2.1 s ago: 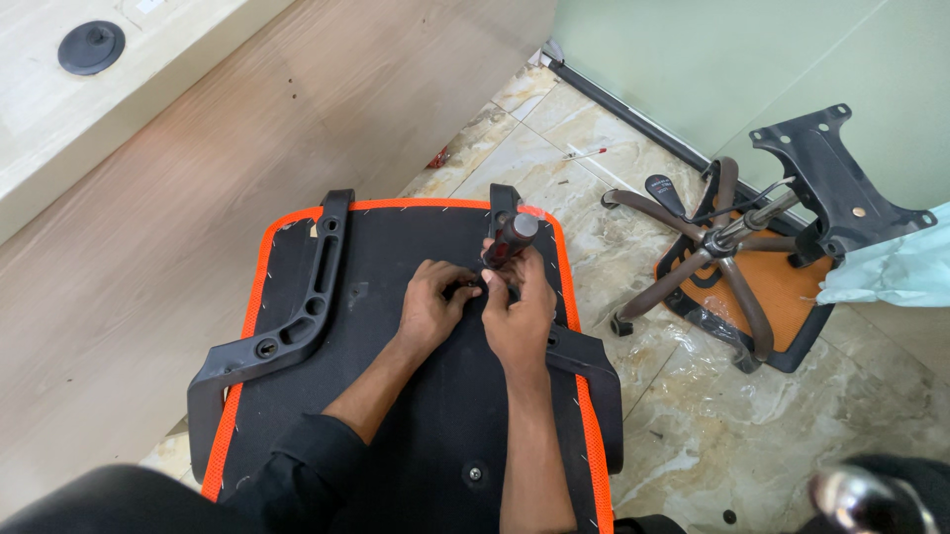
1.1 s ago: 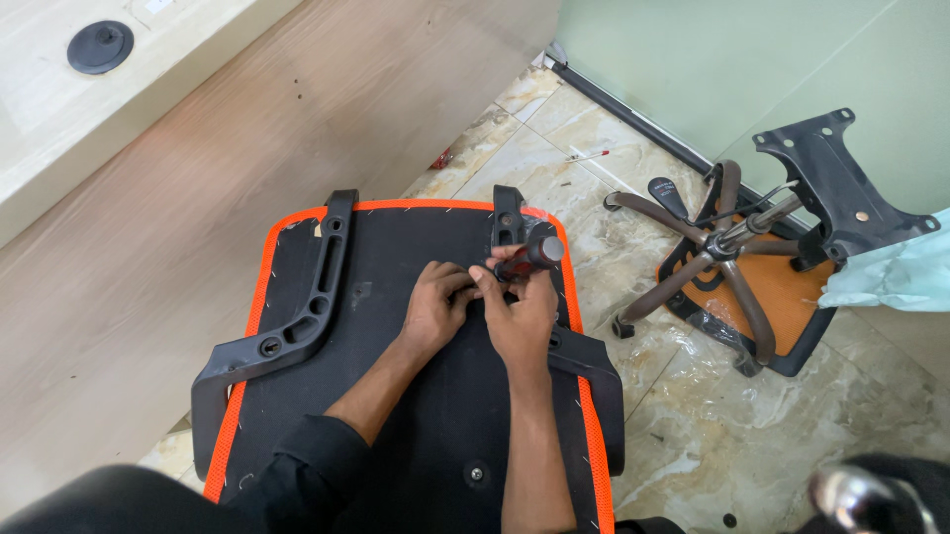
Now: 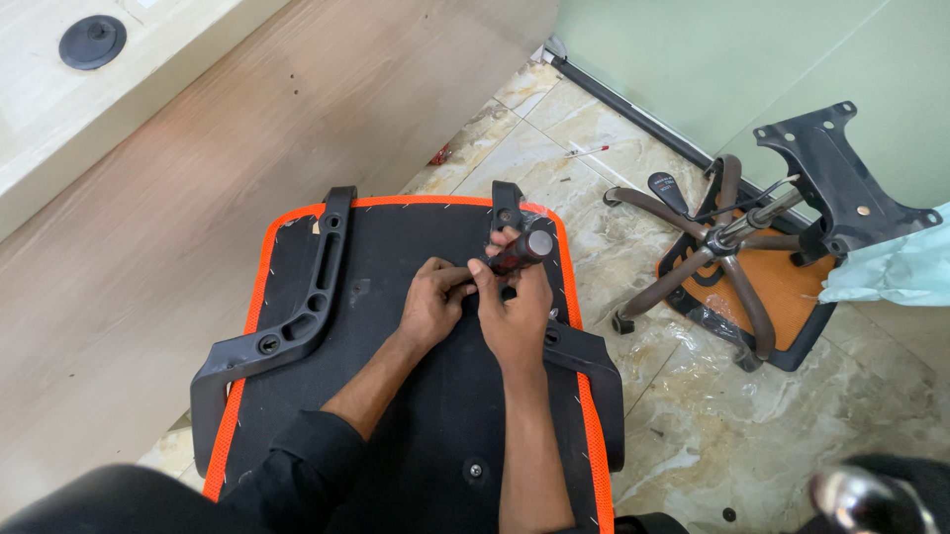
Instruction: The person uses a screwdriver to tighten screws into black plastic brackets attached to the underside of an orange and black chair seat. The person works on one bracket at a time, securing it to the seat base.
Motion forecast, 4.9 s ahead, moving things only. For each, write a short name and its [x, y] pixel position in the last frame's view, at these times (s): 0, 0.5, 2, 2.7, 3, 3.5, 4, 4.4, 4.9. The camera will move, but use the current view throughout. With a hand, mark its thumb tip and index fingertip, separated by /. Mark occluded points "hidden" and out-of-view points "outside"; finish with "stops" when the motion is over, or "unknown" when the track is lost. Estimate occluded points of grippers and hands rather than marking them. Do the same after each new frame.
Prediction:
right hand: [475, 262]/[503, 232] [457, 269]/[485, 260] [502, 270]/[523, 233] [477, 270]/[497, 250] [471, 274]/[495, 235] [492, 277]/[525, 230] [487, 274]/[515, 233] [490, 278]/[522, 236] [479, 282]/[514, 232]

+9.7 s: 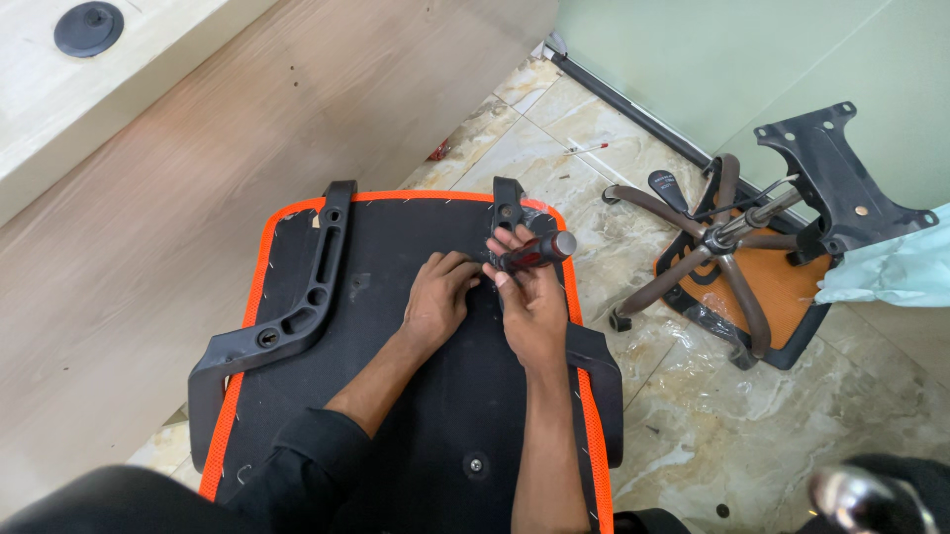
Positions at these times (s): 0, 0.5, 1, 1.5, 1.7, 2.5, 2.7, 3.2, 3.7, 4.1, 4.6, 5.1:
red and black screwdriver: [524, 257] [505, 264] [526, 269] [525, 261] [528, 257] [508, 263] [515, 267] [515, 268] [498, 269] [513, 263] [526, 264] [527, 267]
right hand: [497, 276]/[516, 233] [476, 278]/[493, 240] [483, 270]/[510, 243] [489, 271]/[514, 248] [505, 273]/[517, 238] [475, 269]/[496, 264] [473, 270]/[502, 248] [478, 274]/[495, 254] [466, 277]/[489, 265] [481, 276]/[497, 255] [494, 273]/[508, 253] [500, 277]/[507, 250]

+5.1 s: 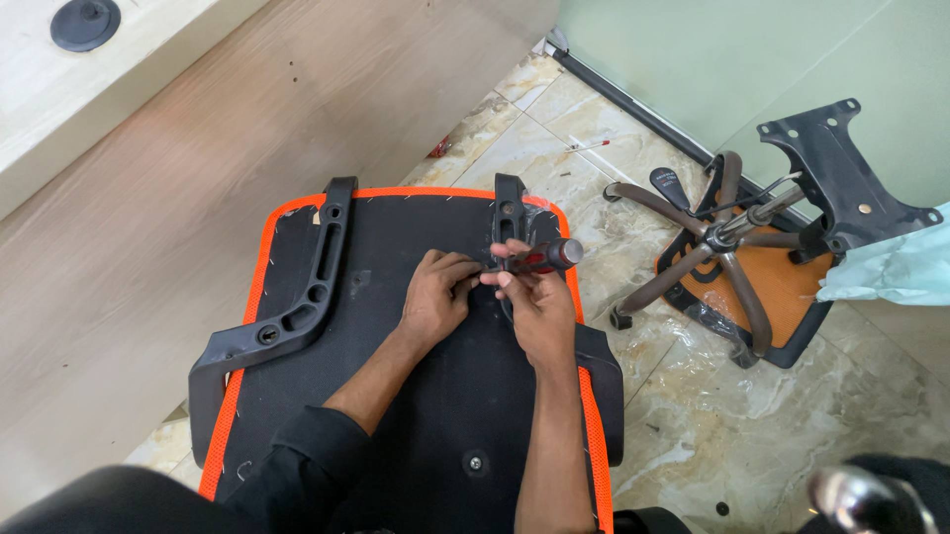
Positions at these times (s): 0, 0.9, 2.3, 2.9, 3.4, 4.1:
right hand: [501, 272]/[508, 245] [473, 273]/[497, 255] [506, 273]/[518, 247] [505, 268]/[513, 250] [499, 276]/[515, 243] [488, 271]/[491, 252]

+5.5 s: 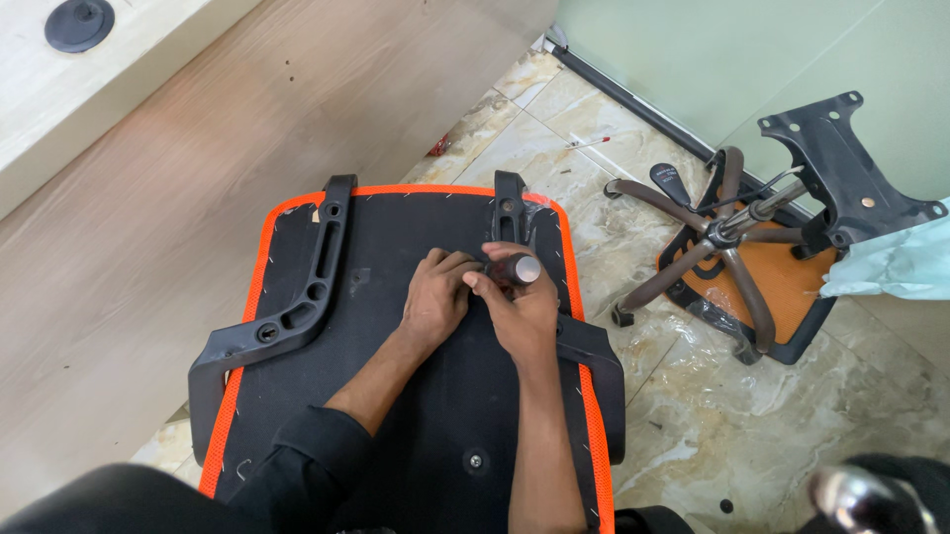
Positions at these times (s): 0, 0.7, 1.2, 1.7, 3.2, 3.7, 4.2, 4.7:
red and black screwdriver: [505, 271] [525, 255] [521, 256] [519, 257] [524, 263] [519, 256] [509, 265] [522, 256]
right hand: [470, 277]/[490, 258] [492, 268]/[505, 243] [488, 266]/[509, 237] [486, 265]/[501, 236] [485, 264]/[508, 254] [482, 265]/[505, 259] [471, 271]/[499, 265] [483, 267]/[504, 254]

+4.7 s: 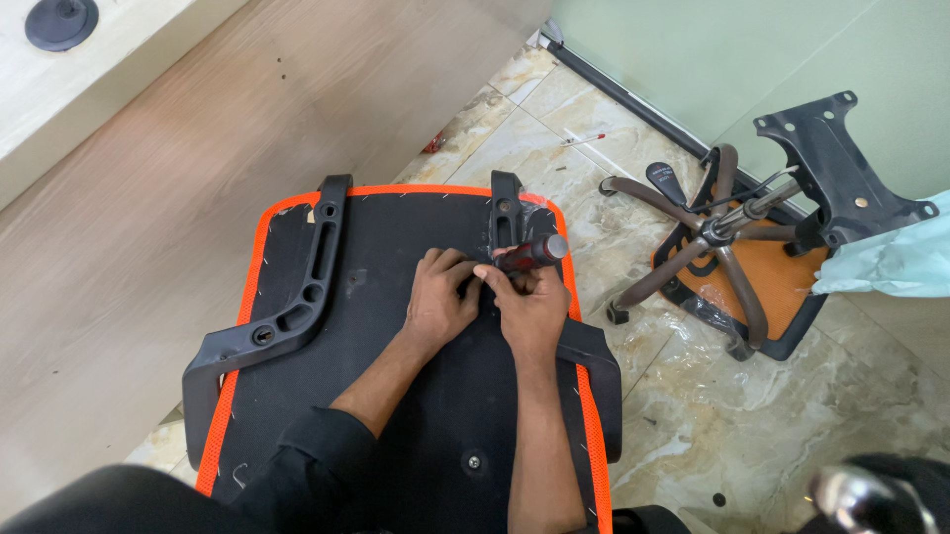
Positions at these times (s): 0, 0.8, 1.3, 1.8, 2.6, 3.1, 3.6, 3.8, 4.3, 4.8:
red and black screwdriver: [521, 258] [506, 260] [492, 257] [504, 249] [491, 245] [493, 242] [506, 241] [500, 239] [507, 255] [505, 234]
right hand: [482, 269]/[503, 256] [469, 271]/[495, 257] [469, 268]/[478, 247] [474, 261]/[489, 242] [477, 257]/[482, 235] [476, 252]/[483, 233] [487, 258]/[493, 229] [484, 258]/[488, 236] [471, 248]/[489, 238] [476, 203]/[490, 216]

